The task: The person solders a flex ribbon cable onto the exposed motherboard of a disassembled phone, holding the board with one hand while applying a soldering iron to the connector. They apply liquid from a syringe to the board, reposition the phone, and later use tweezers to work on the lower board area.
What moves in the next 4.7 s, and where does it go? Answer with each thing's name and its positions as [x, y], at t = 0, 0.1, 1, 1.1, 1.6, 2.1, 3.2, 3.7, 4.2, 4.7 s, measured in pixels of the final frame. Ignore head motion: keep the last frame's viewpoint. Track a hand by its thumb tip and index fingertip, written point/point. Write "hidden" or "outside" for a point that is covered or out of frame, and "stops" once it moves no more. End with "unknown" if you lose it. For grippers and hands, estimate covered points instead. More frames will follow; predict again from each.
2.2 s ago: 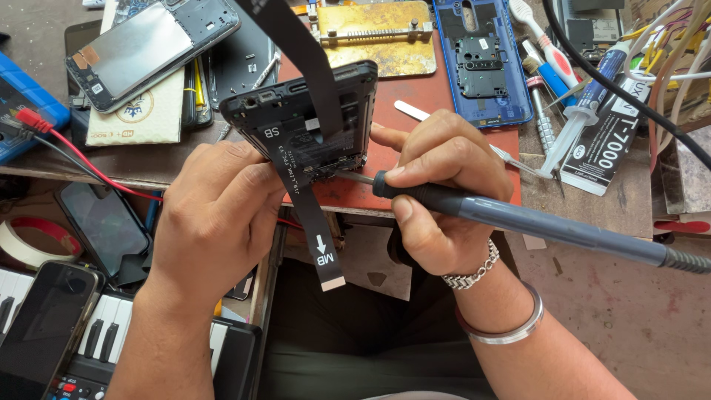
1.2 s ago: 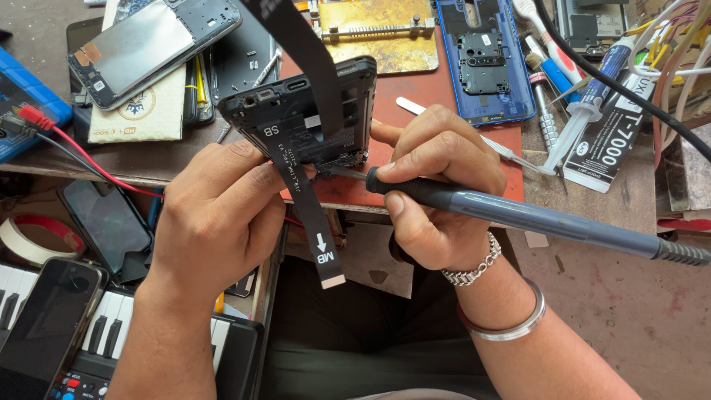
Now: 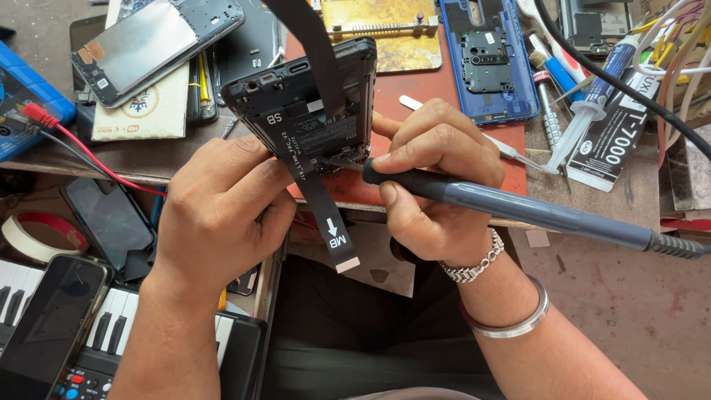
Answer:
blue-grey soldering iron: [502, 203] [501, 203] [502, 201] [502, 202] [509, 200] [583, 194] [447, 159] [447, 173] [445, 175] [453, 172]
left hand: [282, 183]/[304, 149] [284, 182]/[303, 150] [293, 179]/[308, 149] [293, 181]/[308, 151] [287, 175]/[304, 148] [280, 173]/[296, 153] [251, 185]/[253, 182] [272, 204]/[232, 185] [276, 198]/[245, 182] [278, 182]/[272, 181]
right hand: [386, 181]/[383, 163] [384, 181]/[381, 162] [388, 181]/[389, 161] [392, 183]/[390, 163] [393, 181]/[394, 162] [504, 162]/[502, 132] [366, 136]/[403, 100] [362, 139]/[400, 102] [360, 139]/[399, 105] [368, 136]/[406, 103]

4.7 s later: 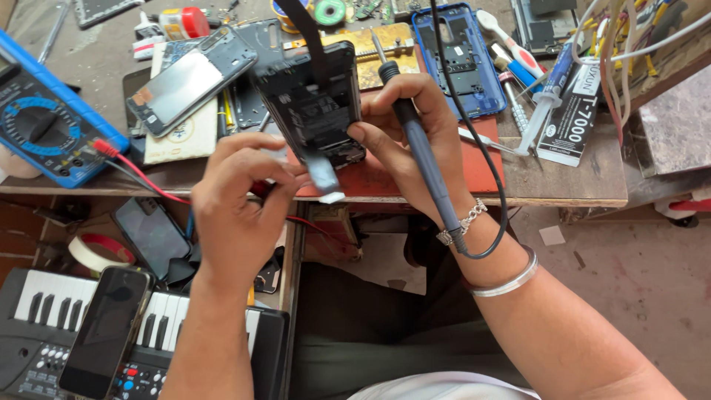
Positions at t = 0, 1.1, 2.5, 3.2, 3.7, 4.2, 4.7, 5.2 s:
blue-grey soldering iron: [422, 150] [422, 145] [451, 136] [500, 148] [479, 143] [477, 148] [479, 138] [474, 124]
left hand: [292, 170]/[288, 167] [309, 170]/[300, 160] [303, 168]/[302, 165] stops
right hand: [356, 130]/[380, 102] [363, 128]/[387, 111] [404, 109]/[412, 90] [411, 145]/[406, 139] [392, 142]/[388, 138] [386, 150]/[386, 143] [389, 137]/[393, 143] [380, 129]/[390, 134]

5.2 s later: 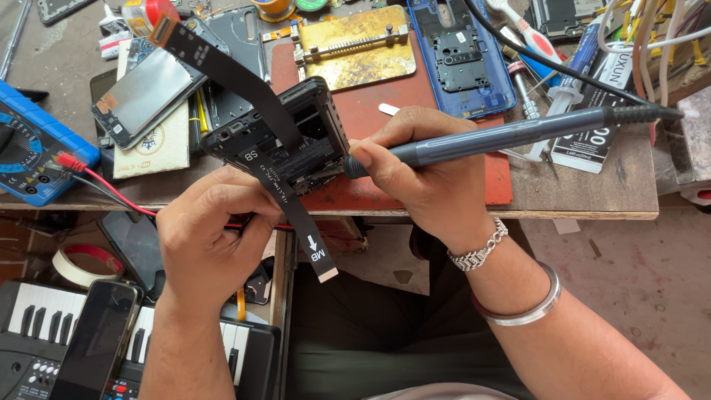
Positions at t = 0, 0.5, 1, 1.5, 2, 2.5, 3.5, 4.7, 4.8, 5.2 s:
left hand: [275, 198]/[266, 198] [275, 200]/[265, 197] [275, 199]/[265, 198] [273, 203]/[266, 203] [273, 204]/[266, 206] [275, 202]/[265, 207] [278, 198]/[259, 212] stops

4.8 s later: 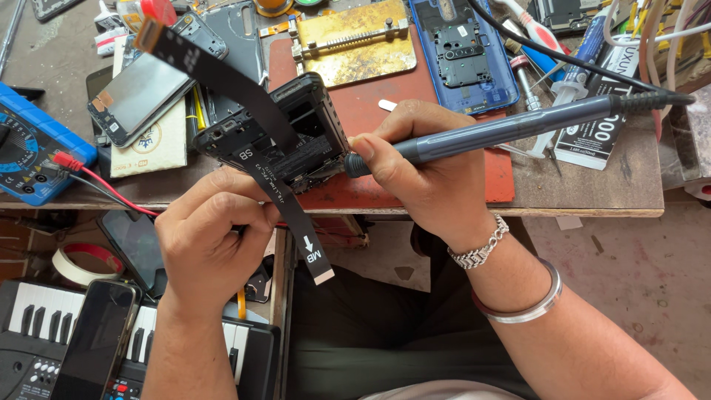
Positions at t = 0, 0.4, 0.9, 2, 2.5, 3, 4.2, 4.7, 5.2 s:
blue-grey soldering iron: [475, 137] [475, 136] [475, 137] [471, 134] [469, 131] [471, 131] [475, 135] [495, 135] [528, 123]
left hand: [277, 198]/[259, 216] [278, 197]/[253, 217] [275, 199]/[256, 219] [281, 200]/[254, 222] [279, 199]/[252, 223] [281, 201]/[251, 226] [280, 202]/[248, 227] stops
right hand: [358, 143]/[375, 155] [358, 143]/[373, 154] [358, 144]/[373, 154] [357, 141]/[374, 152] [358, 137]/[375, 151] [358, 138]/[375, 152] [357, 142]/[377, 155] [382, 132]/[393, 155] [478, 105]/[448, 138]

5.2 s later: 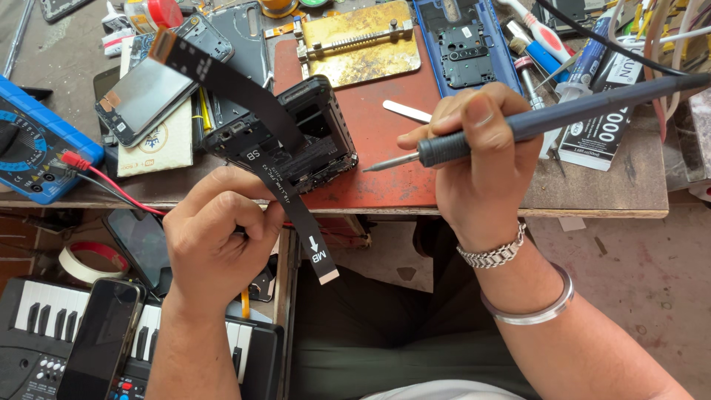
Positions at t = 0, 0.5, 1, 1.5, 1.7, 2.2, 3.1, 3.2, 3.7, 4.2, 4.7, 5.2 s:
disassembled black phone with ribbon cables: [287, 138] [287, 135] [287, 132] [287, 131] [287, 131] [286, 133] [298, 141] [289, 146] [275, 148] [242, 165] [238, 144] [245, 143]
blue-grey soldering iron: [533, 122] [516, 102] [434, 160] [426, 161] [426, 162] [425, 164] [419, 175] [404, 177] [388, 181] [430, 189] [431, 206] [420, 191]
left hand: [280, 200]/[249, 226] [280, 197]/[249, 222] [278, 194]/[259, 200] [277, 197]/[269, 187] [280, 195]/[269, 183] [280, 191]/[268, 171] [265, 209]/[251, 176] [261, 219]/[242, 193] [233, 218]/[223, 190] [230, 223]/[222, 213] [235, 210]/[231, 198] [242, 209]/[235, 205]
right hand: [484, 105]/[454, 138] [467, 74]/[465, 35] [351, 152]/[372, 113] [347, 150]/[369, 118] [346, 148]/[368, 118] [345, 150]/[367, 125] [334, 153]/[354, 129] [323, 156]/[345, 131] [314, 163]/[339, 136] [362, 143]/[385, 108] [357, 195]/[378, 179] [340, 180]/[354, 173]

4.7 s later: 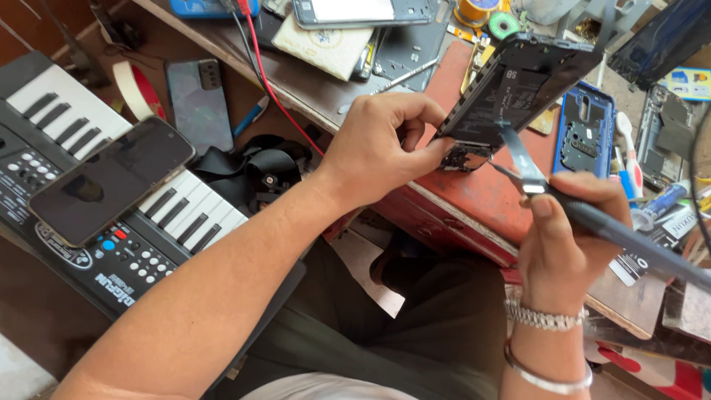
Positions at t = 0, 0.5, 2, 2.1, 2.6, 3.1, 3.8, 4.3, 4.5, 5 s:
disassembled black phone with ribbon cables: [511, 100] [515, 103] [516, 112] stops
blue-grey soldering iron: [617, 233] [605, 219] [589, 210] [590, 211] [592, 209] stops
right hand: [546, 194]/[563, 193] [525, 176]/[539, 177] [528, 163]/[532, 166] [528, 163]/[532, 168] [530, 163]/[531, 171] [531, 162]/[531, 171] [531, 163]/[532, 172] stops

